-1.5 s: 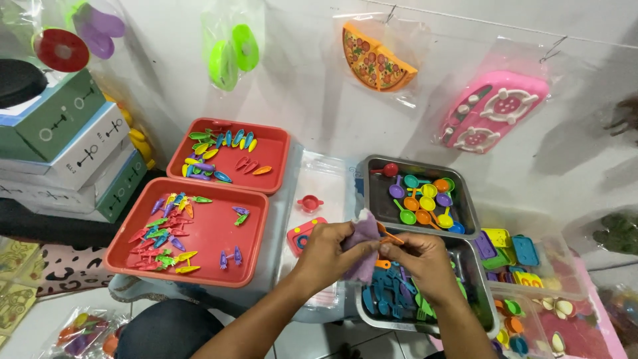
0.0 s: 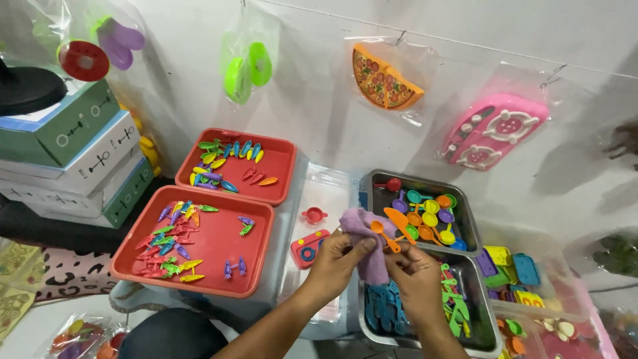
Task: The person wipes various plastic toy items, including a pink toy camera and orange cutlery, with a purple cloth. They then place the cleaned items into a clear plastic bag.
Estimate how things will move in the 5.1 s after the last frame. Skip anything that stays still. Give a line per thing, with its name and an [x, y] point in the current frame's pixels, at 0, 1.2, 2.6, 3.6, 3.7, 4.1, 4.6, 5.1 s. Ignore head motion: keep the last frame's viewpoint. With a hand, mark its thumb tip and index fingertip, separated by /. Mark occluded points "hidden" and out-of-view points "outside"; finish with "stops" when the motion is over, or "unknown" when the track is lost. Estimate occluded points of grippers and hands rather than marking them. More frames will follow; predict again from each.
purple cloth: [367, 244] [368, 248] [369, 256] [369, 256] [365, 253] [358, 232] [367, 258] [276, 184]
orange toy cutlery set: [392, 229] [414, 252] [409, 251] [396, 249] [392, 245] [414, 227] [389, 227] [353, 241]
left hand: [371, 243]/[376, 251] [359, 239]/[373, 244] [372, 251]/[372, 263] [373, 253]/[377, 254] [368, 249]/[372, 248] [354, 230]/[363, 233] [372, 250]/[365, 258] [256, 165]/[281, 159]
right hand: [387, 263]/[389, 244] [405, 253]/[407, 246] [419, 240]/[418, 232] [399, 252]/[396, 248] [399, 254]/[398, 243] [416, 245]/[412, 241] [387, 265]/[383, 263] [366, 265]/[362, 267]

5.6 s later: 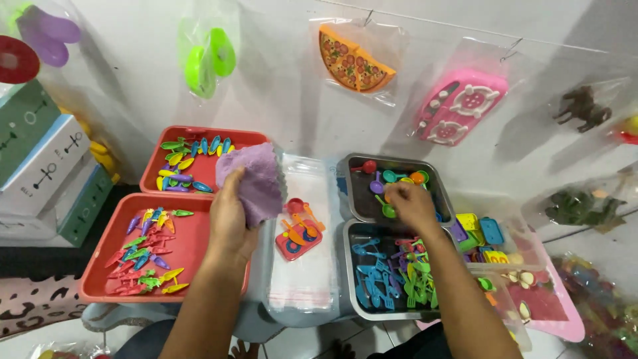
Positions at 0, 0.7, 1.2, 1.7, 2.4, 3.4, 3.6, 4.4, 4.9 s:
purple cloth: [254, 182] [297, 196] [336, 217] [348, 235] [340, 220] [346, 233] [348, 232] [351, 233] [308, 194]
purple toy pan: [377, 185] [372, 185] [348, 209] [346, 212] [342, 216] hidden hidden hidden [397, 197]
left hand: [241, 166]/[249, 172] [293, 195]/[295, 202] [308, 211]/[339, 211] [342, 231]/[338, 228] [330, 221]/[339, 234] [342, 239]/[344, 237] [343, 240]/[343, 238] [350, 239]/[352, 236] [313, 194]/[311, 204]
right hand: [387, 192]/[389, 201] [381, 186]/[381, 180] [354, 219]/[354, 217] [370, 235]/[360, 223] [346, 242]/[346, 227] [355, 236]/[355, 225] [355, 240]/[354, 229] [372, 226]/[372, 215] [398, 201]/[398, 191]

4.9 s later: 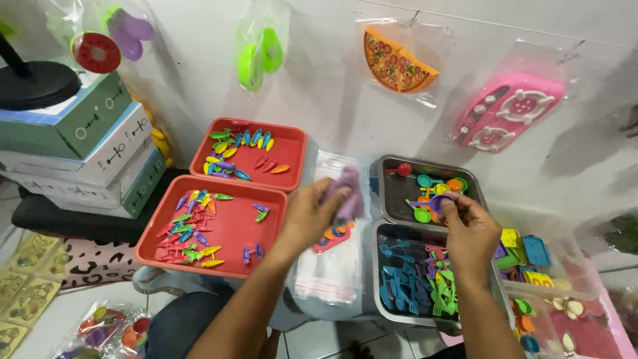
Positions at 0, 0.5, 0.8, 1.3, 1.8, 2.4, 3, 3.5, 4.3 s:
purple cloth: [346, 193] [305, 183] [300, 177] [252, 156] [148, 143] [155, 144] [292, 163] [381, 226] [371, 226]
purple toy pan: [437, 204] [324, 213] stops
pair of small red toy vegetables: [265, 165] [265, 165] [265, 165] [265, 165] [265, 165] [263, 167] [351, 175] [391, 215] [380, 213]
left hand: [351, 194]/[348, 203] [289, 168]/[303, 166] [282, 170]/[291, 167] [232, 147]/[239, 142] [130, 141]/[135, 142] [132, 141]/[144, 146] [288, 165]/[303, 171] [373, 230]/[387, 222] [370, 223]/[377, 221]
right hand: [438, 209]/[438, 198] [363, 210]/[366, 201] [466, 214]/[466, 210] [454, 213]/[457, 208] [393, 181]/[380, 184] [265, 164]/[258, 154] [354, 177]/[356, 167] [394, 224]/[397, 210] [385, 234]/[383, 220]

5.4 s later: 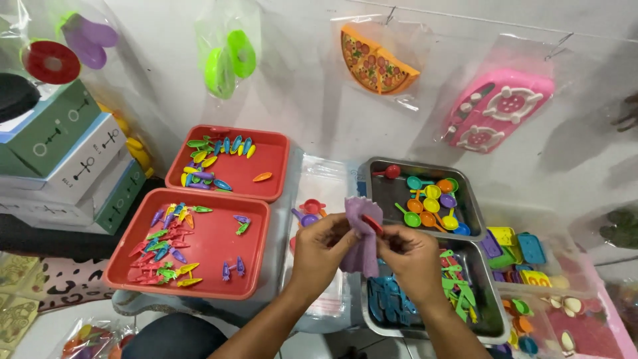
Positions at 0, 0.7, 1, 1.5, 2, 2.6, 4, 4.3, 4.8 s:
purple cloth: [361, 236] [366, 235] [351, 219] [367, 250] [362, 234] [357, 215] [417, 215] [433, 217] [424, 217]
pair of small red toy vegetables: [372, 224] [380, 226] [388, 227] hidden hidden [375, 231] [311, 216] stops
pair of small purple toy vegetables: [233, 269] [233, 269] [233, 269] [233, 269] [233, 269] [233, 269] [233, 269] [233, 269] [240, 251]
left hand: [359, 238]/[361, 219] [361, 234]/[366, 233] [338, 219]/[355, 216] [367, 253]/[374, 239] [357, 234]/[358, 243] [345, 215]/[352, 219] [240, 228]/[237, 213] [238, 228]/[239, 205] [237, 264]/[243, 248]
right hand: [377, 244]/[373, 232] [378, 240]/[377, 219] [397, 226]/[389, 211] [377, 244]/[381, 234] [370, 245]/[368, 229] [384, 229]/[383, 214] [436, 212]/[431, 206] [452, 215]/[448, 210] [440, 213]/[437, 207]

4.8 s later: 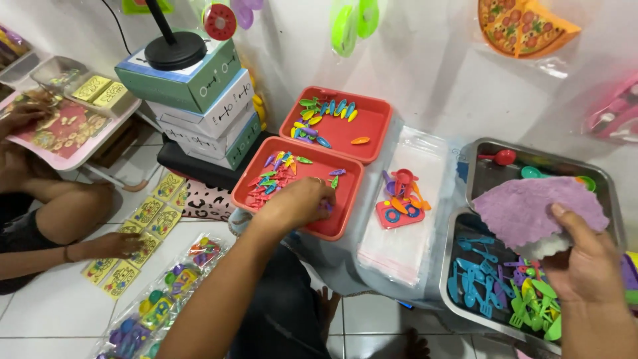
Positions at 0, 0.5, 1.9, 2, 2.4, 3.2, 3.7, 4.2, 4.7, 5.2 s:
purple cloth: [538, 213] [511, 208] [459, 249] [454, 249] [448, 244] [446, 247] [453, 246] [453, 241] [481, 225] [449, 232]
pair of small purple toy vegetables: [327, 206] [424, 207] hidden hidden hidden hidden hidden hidden [429, 218] [434, 206]
left hand: [323, 217]/[330, 205] [415, 199]/[418, 201] [444, 232]/[444, 251] [441, 227]/[442, 251] [432, 220]/[439, 242] [438, 236]/[447, 248] [437, 234]/[445, 242] [440, 229]/[452, 237] [433, 210]/[444, 208] [431, 213]/[434, 205]
right hand: [562, 213]/[560, 205] [503, 219]/[532, 202] [464, 257]/[469, 251] [471, 261]/[465, 248] [456, 248]/[460, 243] [448, 252]/[461, 245] [461, 255]/[458, 241] [460, 246]/[465, 236] [494, 234]/[493, 218] [457, 242]/[457, 219]

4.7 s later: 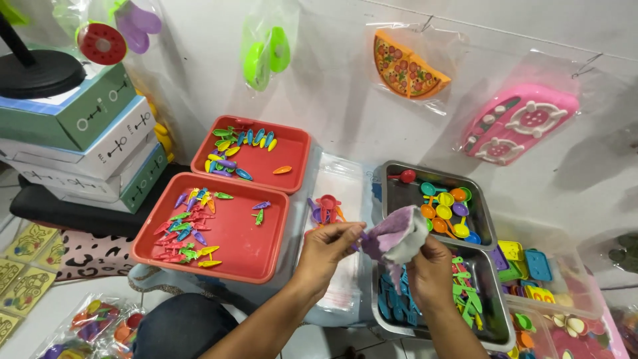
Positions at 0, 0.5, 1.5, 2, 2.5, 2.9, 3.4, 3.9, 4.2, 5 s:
purple cloth: [396, 237] [371, 248] [383, 248] [383, 248] [381, 241] [391, 231] [429, 225] [387, 260] [374, 245] [372, 254]
pair of small purple toy vegetables: [358, 242] [361, 230] [370, 231] [374, 232] [371, 230] [375, 235] hidden hidden hidden hidden
left hand: [358, 231]/[366, 227] [356, 234]/[358, 226] [355, 264]/[361, 209] [356, 261]/[358, 211] [368, 247]/[366, 220] [375, 248]/[373, 224] [326, 222]/[336, 206] [382, 245]/[381, 249] [371, 227]/[371, 229] [377, 247]/[370, 233]
right hand: [406, 244]/[403, 230] [378, 256]/[376, 235] [383, 256]/[389, 230] [384, 252]/[388, 230] [385, 246]/[383, 229] [397, 235]/[393, 218] [476, 219]/[444, 210] [398, 254]/[399, 239] [401, 245]/[390, 233] [385, 269]/[377, 248]

